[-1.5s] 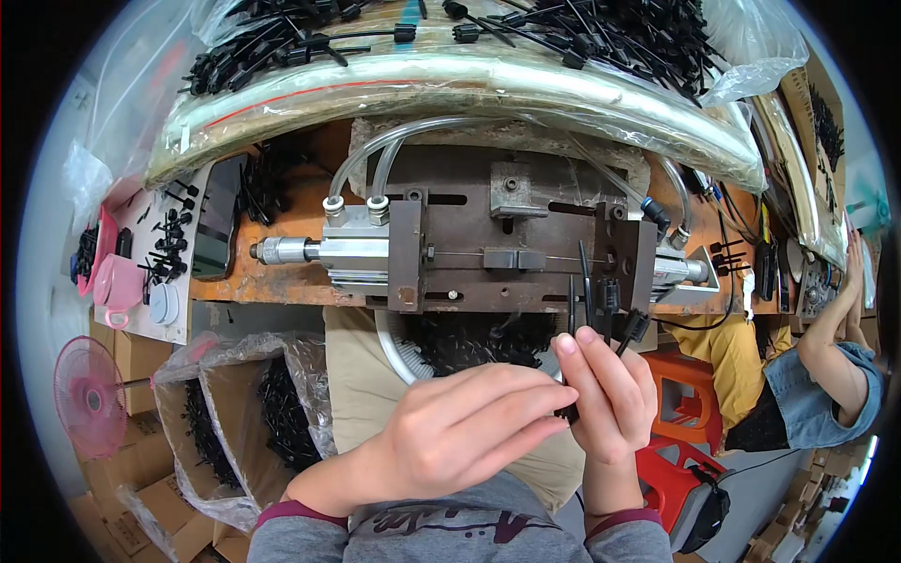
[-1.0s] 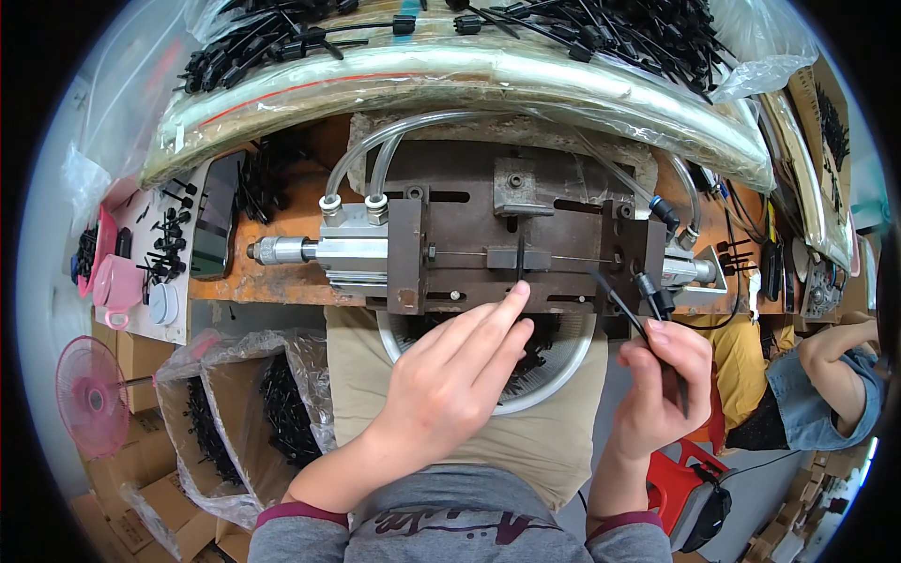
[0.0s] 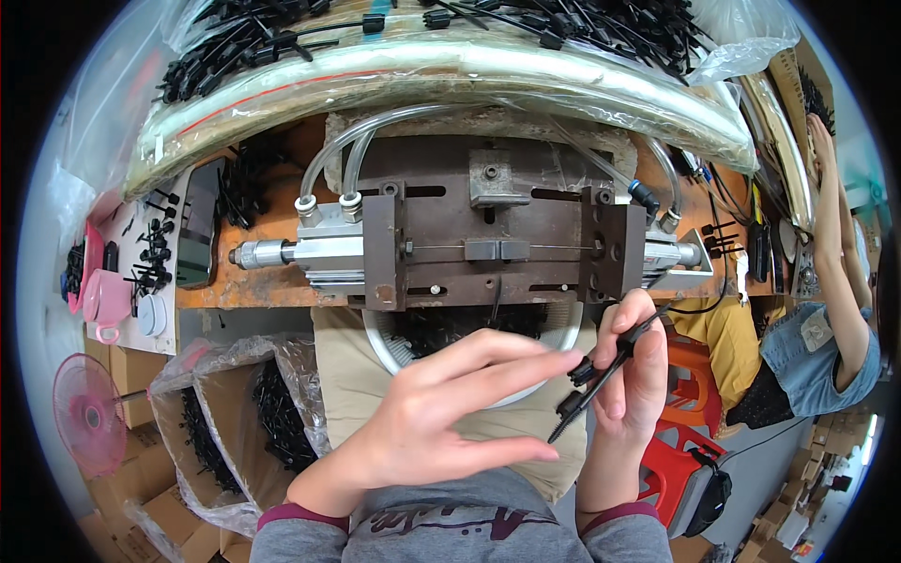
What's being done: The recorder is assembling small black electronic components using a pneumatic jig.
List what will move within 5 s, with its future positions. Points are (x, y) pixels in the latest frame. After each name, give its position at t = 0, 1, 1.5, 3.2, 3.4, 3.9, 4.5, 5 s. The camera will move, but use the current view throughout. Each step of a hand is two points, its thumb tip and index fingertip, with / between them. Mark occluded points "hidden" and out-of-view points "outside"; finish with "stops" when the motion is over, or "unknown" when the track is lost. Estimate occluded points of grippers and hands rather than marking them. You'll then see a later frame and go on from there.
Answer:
bunch of black stemmed components: (608, 360) (673, 318) (628, 327) hidden hidden hidden hidden hidden
black stemmed component: (591, 387) (501, 243) (501, 241) hidden hidden hidden hidden hidden
black stemmed component: hidden hidden hidden (553, 368) (551, 366) (498, 232) (499, 244) hidden
black stemmed component: hidden hidden hidden hidden (464, 468) (528, 375) (526, 364) (535, 377)
left hand: (549, 446)/(563, 368) (497, 334)/(502, 307) (504, 335)/(507, 300) (507, 405)/(510, 373) (512, 423)/(530, 399) (493, 330)/(496, 303) (514, 346)/(516, 316) (518, 417)/(522, 414)
right hand: (654, 339)/(621, 323) (659, 337)/(682, 304) (614, 348)/(635, 318) (544, 355)/(555, 361) (546, 348)/(545, 345) (571, 340)/(557, 325) (552, 369)/(555, 341) (621, 344)/(564, 334)

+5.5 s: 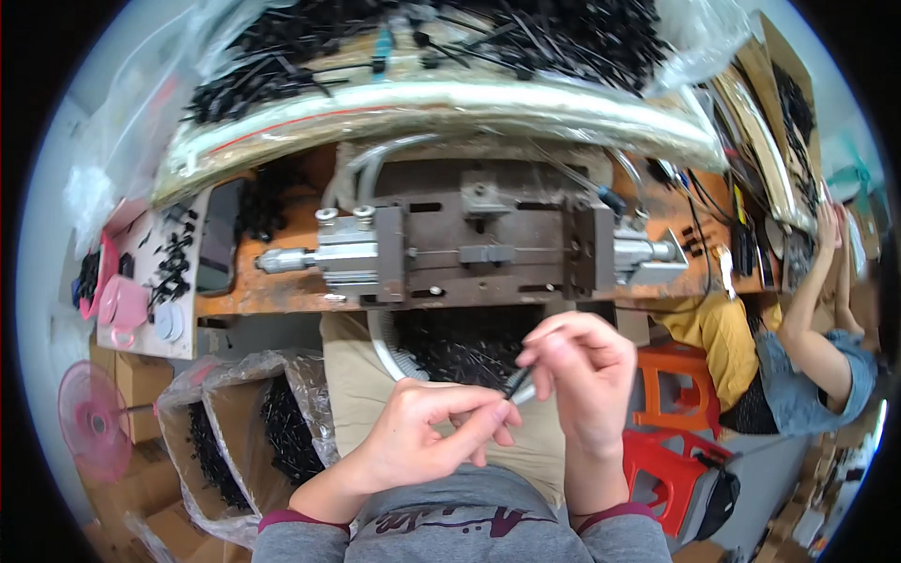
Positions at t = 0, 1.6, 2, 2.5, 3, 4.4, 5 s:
bunch of black stemmed components: hidden hidden hidden (578, 43) (478, 53) outside (630, 6)
left hand: (498, 409)/(511, 421) (473, 393)/(491, 356) (465, 393)/(486, 364) (478, 408)/(502, 383) (467, 416)/(491, 394) (473, 417)/(493, 398) (471, 356)/(481, 306)
right hand: (545, 341)/(533, 329) (721, 259)/(722, 261) (727, 248)/(734, 248) (593, 56)/(579, 23) (521, 47)/(494, 36) outside outside

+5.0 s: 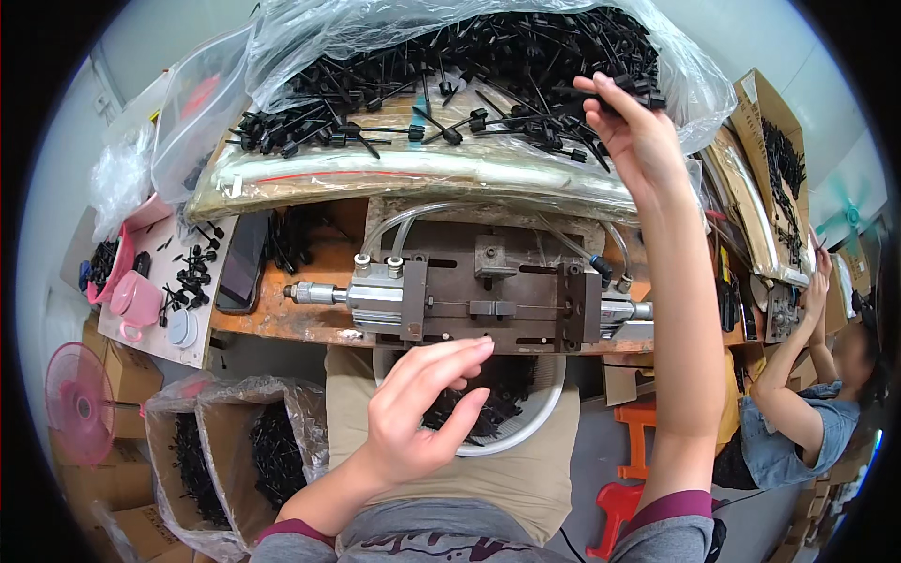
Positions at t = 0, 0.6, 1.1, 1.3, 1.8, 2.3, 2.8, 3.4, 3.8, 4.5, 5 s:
bunch of black stemmed components: (622, 93) (522, 390) (570, 389) (599, 377) (582, 392) (542, 400) (557, 396) (561, 408) (552, 395) (560, 405) (558, 393)
black stemmed component: hidden hidden (491, 336) (492, 308) (492, 297) (488, 337) hidden hidden hidden hidden hidden
black stemmed component: hidden hidden hidden hidden hidden (524, 385) (491, 303) (492, 296) hidden hidden hidden
black stemmed component: hidden hidden hidden hidden hidden hidden hidden hidden (512, 398) (491, 299) hidden
left hand: (471, 391)/(483, 348) (497, 399)/(500, 357) (485, 398)/(498, 363) (487, 383)/(495, 355) (483, 372)/(489, 350) (514, 423)/(520, 388) (483, 376)/(487, 359) (482, 374)/(485, 355) (503, 432)/(511, 401) (482, 370)/(489, 349) (495, 409)/(499, 377)
right hand: (598, 79)/(589, 79) (502, 389)/(499, 349) (534, 372)/(542, 353) (564, 368)/(586, 349) (559, 376)/(573, 364) (526, 395)/(531, 366) (536, 385)/(546, 364) (547, 390)/(561, 381) (536, 394)/(539, 370) (539, 392)/(560, 390) (530, 393)/(546, 393)

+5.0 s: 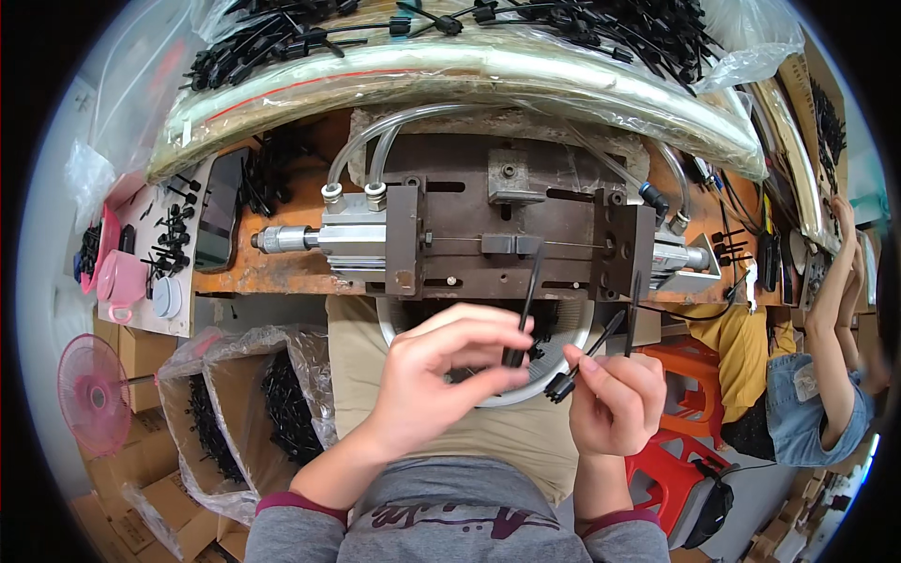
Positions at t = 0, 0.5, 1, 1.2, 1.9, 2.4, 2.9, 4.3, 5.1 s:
black stemmed component: (524, 317) (449, 405) (514, 356) (536, 338) (482, 390) (449, 356) (439, 347) (464, 351) hidden
black stemmed component: hidden (541, 363) (513, 238) (515, 231) (502, 331) hidden hidden hidden hidden
black stemmed component: hidden (591, 335) (622, 320) (630, 332) (557, 317) (515, 233) (514, 231) hidden hidden
left hand: (515, 378)/(521, 338) (512, 423)/(522, 384) (506, 327)/(510, 301) (508, 324)/(510, 298) (503, 394)/(498, 352) (446, 371)/(466, 373) (439, 350)/(483, 364) (452, 375)/(486, 388) outside
right hand: (558, 355)/(580, 363) (523, 371)/(536, 367) (575, 364)/(593, 327) (581, 355)/(606, 340) (534, 367)/(549, 346) (516, 324)/(518, 299) (516, 324)/(517, 302) (522, 325)/(505, 311) (555, 369)/(549, 348)

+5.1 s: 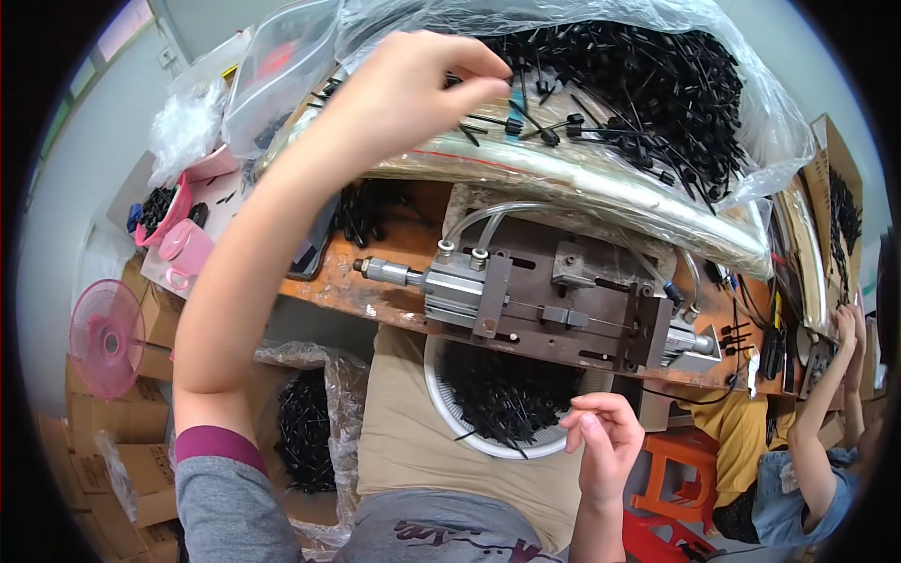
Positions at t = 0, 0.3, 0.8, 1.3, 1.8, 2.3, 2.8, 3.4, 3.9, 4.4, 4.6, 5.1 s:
bunch of black stemmed components: (518, 124) (538, 125) (570, 127) (677, 276) (579, 400) (529, 369) (532, 367) (539, 412) (551, 421) stops
black stemmed component: hidden hidden hidden hidden (580, 378) (561, 312) (562, 303) hidden hidden hidden hidden hidden
left hand: (493, 88)/(495, 70) (547, 142)/(534, 116) (566, 133)/(563, 114) (624, 353)/(654, 323) (553, 440)/(573, 411) (513, 418)/(523, 386) (512, 416)/(528, 389) (514, 457)/(526, 434) (513, 475)/(526, 450) stops
right hand: (579, 418)/(576, 401) (566, 430)/(562, 416) (556, 438)/(560, 418) (587, 403)/(620, 352) (549, 432)/(574, 391) (559, 388)/(550, 355) (564, 385)/(556, 352) (572, 360)/(553, 355) (598, 369)/(570, 370) (595, 378)/(570, 374) (592, 381)/(567, 379) (588, 386)/(564, 384)

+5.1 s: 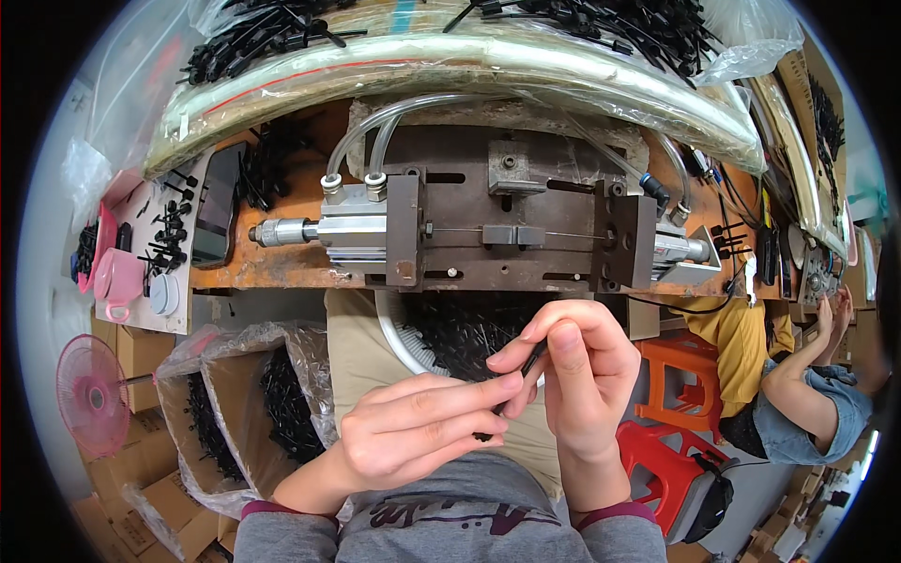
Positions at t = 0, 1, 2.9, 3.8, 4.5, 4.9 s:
bunch of black stemmed components: hidden hidden (522, 15) (503, 14) (512, 15) (470, 14)
left hand: (491, 444)/(492, 414) (509, 320)/(511, 295) (503, 442)/(509, 414) (500, 437)/(502, 419) stops
right hand: (559, 328)/(525, 329) (550, 342)/(542, 328) (555, 29)/outside (548, 19)/outside (545, 37)/outside (512, 23)/outside

